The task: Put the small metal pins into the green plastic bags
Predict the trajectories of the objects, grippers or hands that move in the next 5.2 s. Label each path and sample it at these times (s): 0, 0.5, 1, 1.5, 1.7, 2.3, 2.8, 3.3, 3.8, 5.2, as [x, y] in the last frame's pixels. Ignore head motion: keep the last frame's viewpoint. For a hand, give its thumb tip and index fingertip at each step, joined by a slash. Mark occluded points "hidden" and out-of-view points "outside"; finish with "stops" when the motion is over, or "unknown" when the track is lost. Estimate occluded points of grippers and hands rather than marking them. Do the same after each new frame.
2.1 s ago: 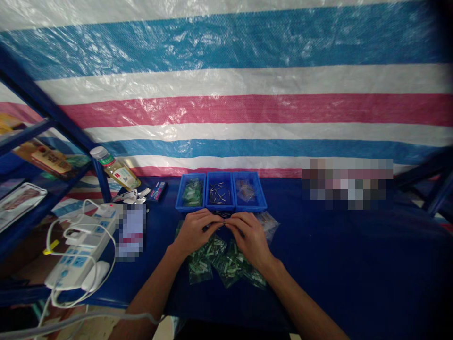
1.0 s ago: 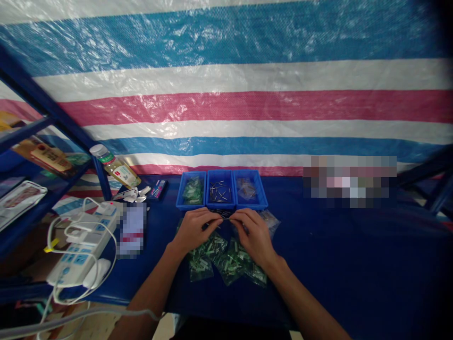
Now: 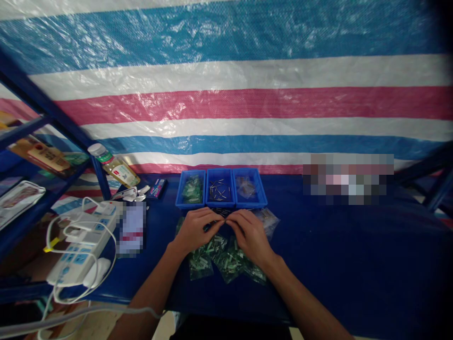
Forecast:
thin dark hand tool: [209, 226] [207, 223] [201, 208] [209, 218] [209, 218] [210, 222] [210, 225] stops
small metal pin: [225, 220] [225, 216] [213, 200] hidden hidden hidden hidden hidden hidden hidden
left hand: [222, 224]/[225, 223] [219, 219]/[222, 218] [210, 205]/[210, 200] [215, 215]/[219, 211] [215, 216]/[218, 212] [218, 219]/[221, 217] [221, 222]/[223, 221] stops

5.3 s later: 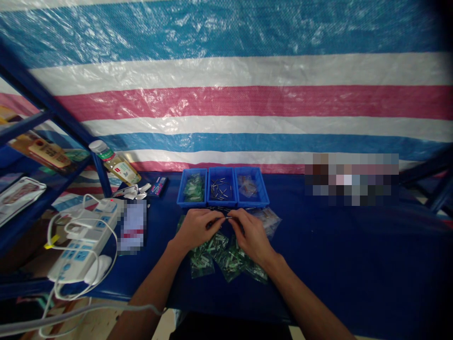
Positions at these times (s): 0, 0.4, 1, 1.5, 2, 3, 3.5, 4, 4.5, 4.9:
small clear plastic bag: hidden hidden hidden hidden hidden [244, 225] [231, 222] [231, 226] [230, 220] [231, 217]
left hand: [223, 221]/[225, 220] [224, 221]/[225, 220] [222, 220]/[223, 218] [225, 223]/[226, 222] [220, 218]/[223, 215] [222, 219]/[226, 211] [223, 222]/[224, 221] [226, 224]/[227, 225] [224, 222]/[232, 219] [224, 221]/[229, 218]
right hand: [232, 221]/[226, 218] [233, 218]/[229, 221] [236, 217]/[231, 217] [232, 220]/[228, 223] [235, 217]/[231, 218] [256, 222]/[250, 220] [230, 223]/[225, 223] [233, 224]/[228, 227] [235, 221]/[232, 225] [235, 223]/[227, 219]

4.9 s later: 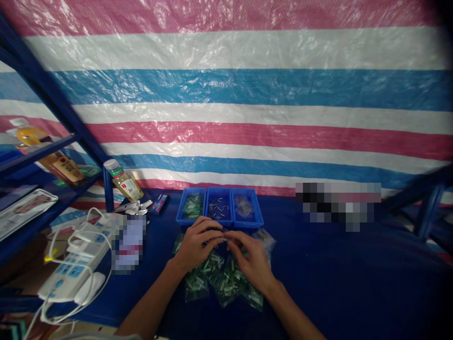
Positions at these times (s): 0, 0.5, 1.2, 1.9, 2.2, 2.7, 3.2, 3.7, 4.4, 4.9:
small clear plastic bag: [228, 236] [229, 235] [228, 235] [226, 237] [226, 235] [240, 230] [239, 246] hidden hidden hidden
left hand: [221, 240]/[226, 237] [222, 241]/[225, 232] [222, 245]/[229, 234] [220, 238]/[220, 241] [218, 236]/[219, 236] [218, 236]/[221, 235] [218, 236]/[221, 234] [215, 239]/[219, 237] [216, 241]/[217, 242] [220, 242]/[221, 241]
right hand: [231, 242]/[224, 237] [232, 241]/[230, 234] [234, 239]/[229, 237] [236, 241]/[228, 238] [235, 239]/[229, 237] [246, 229]/[244, 227] [244, 228]/[241, 229] [228, 244]/[226, 246] [224, 248]/[224, 248] [230, 240]/[228, 245]

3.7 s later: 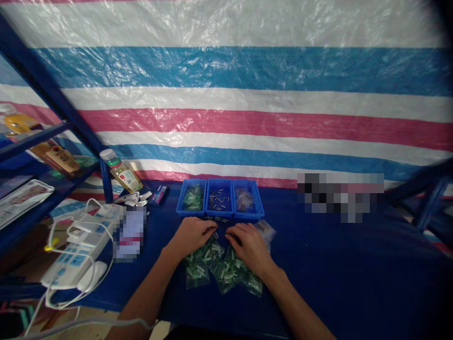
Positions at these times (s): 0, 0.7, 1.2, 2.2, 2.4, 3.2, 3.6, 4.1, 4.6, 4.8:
small metal pin: hidden [220, 236] [224, 231] stops
left hand: [214, 230]/[218, 228] [216, 232]/[216, 232] [219, 233]/[221, 231] [223, 235]/[225, 235] [223, 235]/[225, 234] [222, 234]/[224, 232] [221, 232]/[223, 230] [223, 235]/[225, 234] stops

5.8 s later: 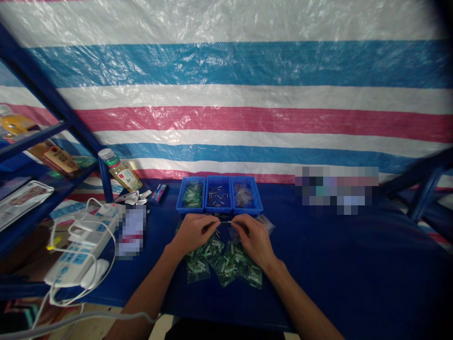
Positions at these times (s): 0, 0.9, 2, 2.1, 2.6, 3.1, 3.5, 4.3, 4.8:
small bag of green parts: [214, 247] [214, 247] [214, 247] [214, 247] [214, 247] [214, 247] [213, 248] [223, 224] [228, 224]
thin dark hand tool: [206, 228] [210, 231] [209, 230] [209, 229] [208, 229] [199, 214] [206, 222] [204, 222] [207, 225]
small metal pin: [226, 222] [226, 226] [226, 226] [227, 225] [228, 224] [214, 205] hidden hidden hidden
left hand: [218, 224]/[220, 225] [221, 229]/[223, 228] [222, 229]/[223, 227] [222, 228]/[222, 226] [220, 226]/[221, 226] [210, 210]/[210, 204] [217, 218]/[219, 213] [213, 217]/[218, 211] [219, 222]/[224, 218]
right hand: [235, 224]/[231, 225] [231, 226]/[228, 230] [231, 227]/[229, 231] [232, 226]/[230, 230] [234, 223]/[232, 226] [225, 232]/[226, 234] [227, 241]/[213, 242] [234, 220]/[233, 221] [237, 218]/[238, 210]

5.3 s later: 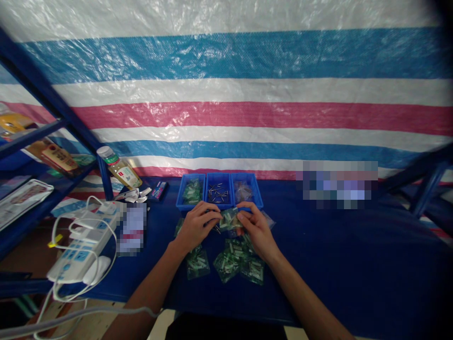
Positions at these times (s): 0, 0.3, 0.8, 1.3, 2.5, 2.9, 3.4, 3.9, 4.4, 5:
right hand: [239, 213]/[237, 208] [241, 212]/[236, 208] [235, 215]/[235, 219] [240, 212]/[238, 213] [242, 212]/[235, 215] [236, 218]/[237, 208] [237, 221]/[236, 222] [238, 215]/[239, 207] [235, 218]/[234, 210] [231, 223]/[230, 224]

